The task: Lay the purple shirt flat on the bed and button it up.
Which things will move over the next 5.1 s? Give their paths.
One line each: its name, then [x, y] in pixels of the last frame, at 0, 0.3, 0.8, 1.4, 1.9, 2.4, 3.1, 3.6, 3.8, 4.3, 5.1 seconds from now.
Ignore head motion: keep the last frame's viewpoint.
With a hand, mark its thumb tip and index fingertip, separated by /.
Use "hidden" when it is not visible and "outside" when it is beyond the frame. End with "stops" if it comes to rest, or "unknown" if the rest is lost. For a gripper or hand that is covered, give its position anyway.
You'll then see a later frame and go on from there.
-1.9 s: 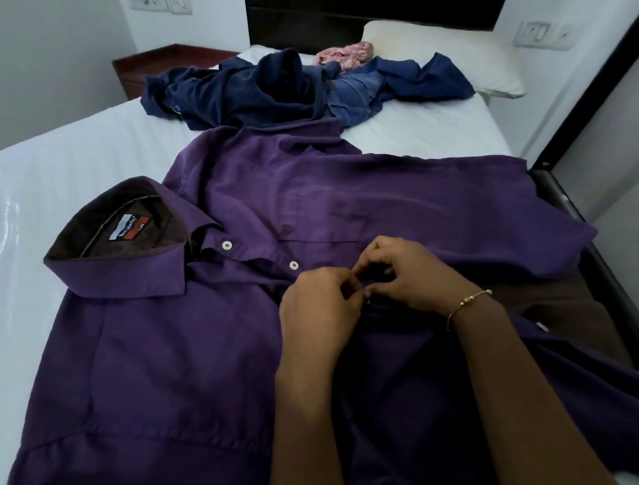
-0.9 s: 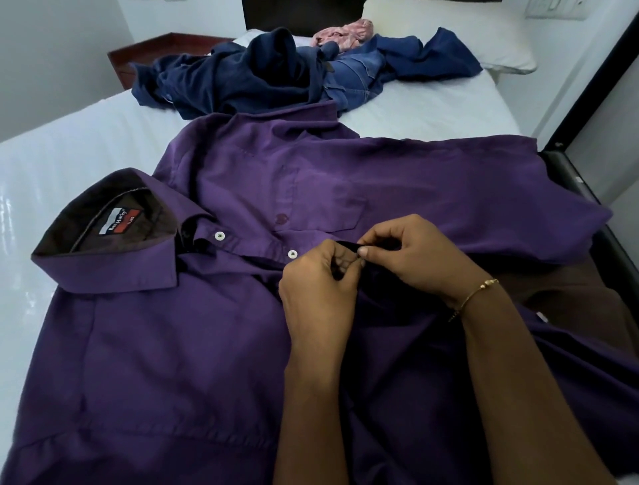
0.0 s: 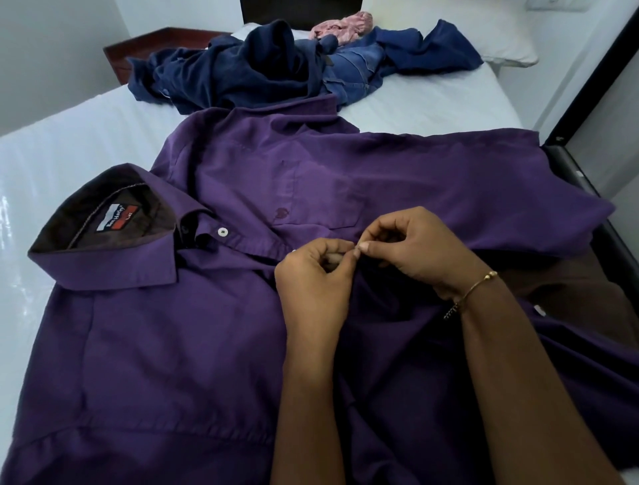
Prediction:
purple button-up shirt: [300, 242] [300, 242] [323, 259] [326, 263] [326, 262] [330, 262] [329, 261] [327, 263] [330, 264] [336, 266] [353, 273]
left hand: [359, 246]/[360, 244] [347, 246]/[348, 242] [440, 258]/[433, 255] [435, 274]/[429, 272] [429, 264]/[428, 259] [425, 272]/[425, 250] [427, 255]/[430, 245] [406, 238]/[390, 227] [446, 238]/[439, 238] [532, 289]/[509, 279] [532, 287]/[545, 286]
right hand: [356, 247]/[355, 250] [358, 236]/[355, 240] [435, 284]/[425, 268] [424, 262]/[419, 256] [432, 247]/[432, 253] [429, 250]/[432, 264] [424, 254]/[433, 259] [479, 233]/[473, 236] [503, 268]/[487, 260] [511, 265]/[506, 268] [544, 271]/[537, 253]

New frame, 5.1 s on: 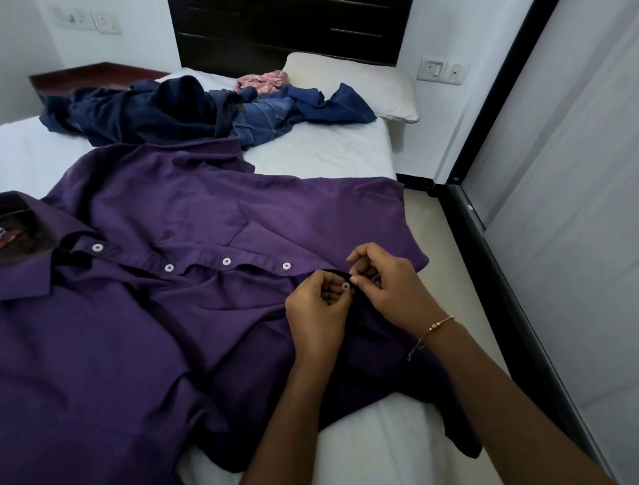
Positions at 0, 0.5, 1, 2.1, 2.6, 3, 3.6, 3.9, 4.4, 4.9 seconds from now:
left hand: [349, 287]/[348, 285] [354, 291]/[343, 288] [345, 288]/[348, 285] [309, 281]/[322, 269] [284, 279]/[250, 251] [330, 287]/[332, 279] [326, 285]/[315, 282] [335, 279]/[327, 276] [330, 279]/[326, 273] [329, 278]/[327, 279]
right hand: [352, 274]/[346, 261] [352, 275]/[351, 260] [353, 271]/[349, 257] [377, 276]/[363, 272] [341, 293]/[338, 288] [340, 281]/[334, 286] [333, 273]/[341, 265] [362, 239]/[362, 241] [331, 273]/[331, 258] [339, 263]/[334, 265]

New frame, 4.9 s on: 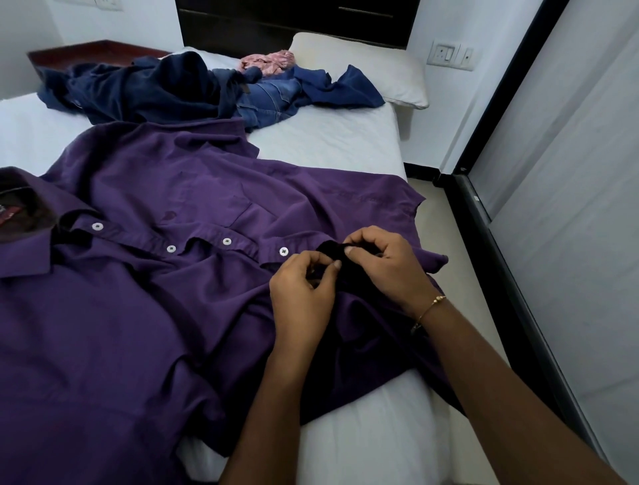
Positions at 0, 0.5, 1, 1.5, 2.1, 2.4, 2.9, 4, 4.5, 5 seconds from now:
purple button-up shirt: [208, 262] [208, 262] [207, 264] [207, 262] [208, 263] [208, 263] [208, 264] [212, 264] [211, 267] [208, 280]
left hand: [335, 263]/[333, 263] [332, 265]/[334, 255] [332, 268]/[332, 265] [322, 271]/[328, 241] [325, 256]/[326, 254] [323, 260]/[327, 251] [313, 256]/[313, 244] [338, 259]/[335, 242] [318, 267]/[328, 249] [35, 294]/[14, 257]
right hand: [346, 247]/[340, 249] [338, 251]/[334, 251] [332, 262]/[329, 258] [330, 266]/[329, 259] [333, 259]/[327, 252] [334, 253]/[334, 253] [375, 255]/[362, 267] [336, 264]/[335, 254] [334, 283]/[347, 252] [242, 440]/[244, 383]

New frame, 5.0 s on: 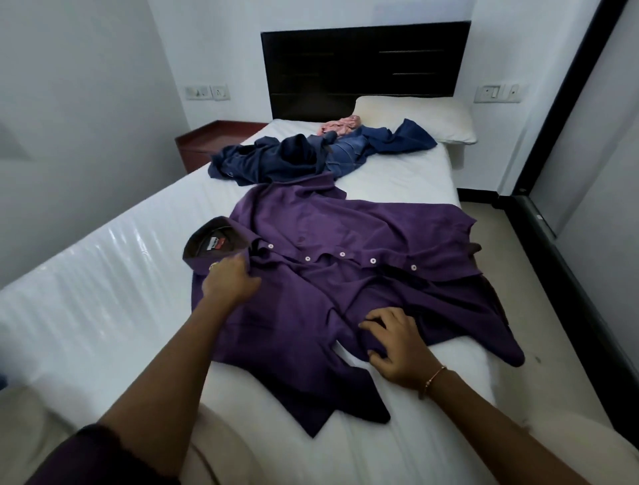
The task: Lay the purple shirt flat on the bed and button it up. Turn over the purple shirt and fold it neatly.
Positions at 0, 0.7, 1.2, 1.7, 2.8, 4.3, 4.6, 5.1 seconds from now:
purple button-up shirt: [339, 270] [342, 272] [371, 261] [346, 211] [346, 76] [281, 258] [248, 259] [281, 249]
left hand: [257, 278]/[242, 260] [260, 256]/[264, 245] [271, 276]/[242, 246] [266, 207]/[261, 209] outside [178, 243]/[193, 252] [172, 258]/[165, 266] [203, 280]/[185, 281]
right hand: [367, 352]/[362, 329] [248, 291]/[263, 243] [262, 210]/[262, 214] outside/[367, 31] outside [270, 161]/[268, 149] [203, 193]/[194, 177] [265, 273]/[271, 259]

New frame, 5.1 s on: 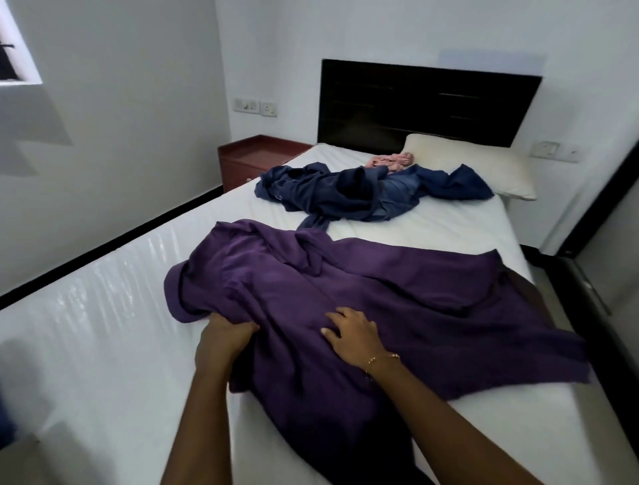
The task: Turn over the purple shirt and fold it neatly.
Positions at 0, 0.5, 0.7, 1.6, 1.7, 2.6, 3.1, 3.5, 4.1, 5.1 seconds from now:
purple button-up shirt: [349, 305] [381, 334] [380, 337] [392, 341] [394, 339] [397, 304] [488, 134] outside [522, 40] outside
left hand: [261, 331]/[239, 326] [251, 310]/[260, 301] [321, 357]/[326, 374] [324, 373]/[331, 368] [324, 356]/[335, 350] [343, 206]/[353, 221] outside outside outside outside
right hand: [327, 329]/[331, 310] [437, 414]/[435, 384] [463, 429]/[465, 414] [565, 421]/[595, 427] [564, 419]/[580, 411] [485, 255]/[487, 239] [613, 45]/[605, 40] outside outside outside

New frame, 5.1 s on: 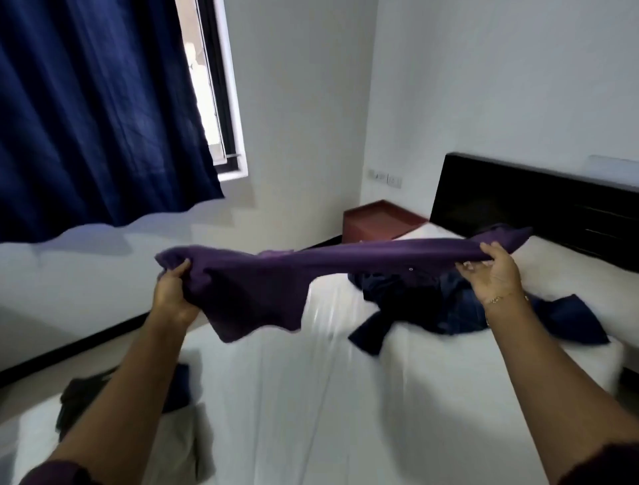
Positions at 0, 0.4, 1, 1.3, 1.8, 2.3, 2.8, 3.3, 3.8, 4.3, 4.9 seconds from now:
purple button-up shirt: [300, 270] [335, 391] [338, 413] [339, 416] [355, 443] [380, 456] [393, 478] [391, 475] [370, 474] [397, 427] [420, 410]
left hand: [194, 261]/[202, 255] outside/[237, 479] outside outside outside outside outside outside outside [469, 400]/[479, 393] [493, 380]/[496, 376]
right hand: [477, 247]/[489, 238] [458, 424]/[465, 413] [445, 474]/[474, 467] [456, 483]/[474, 473] outside outside outside outside [534, 475]/[526, 459] [523, 431]/[521, 433] [530, 406]/[528, 405]

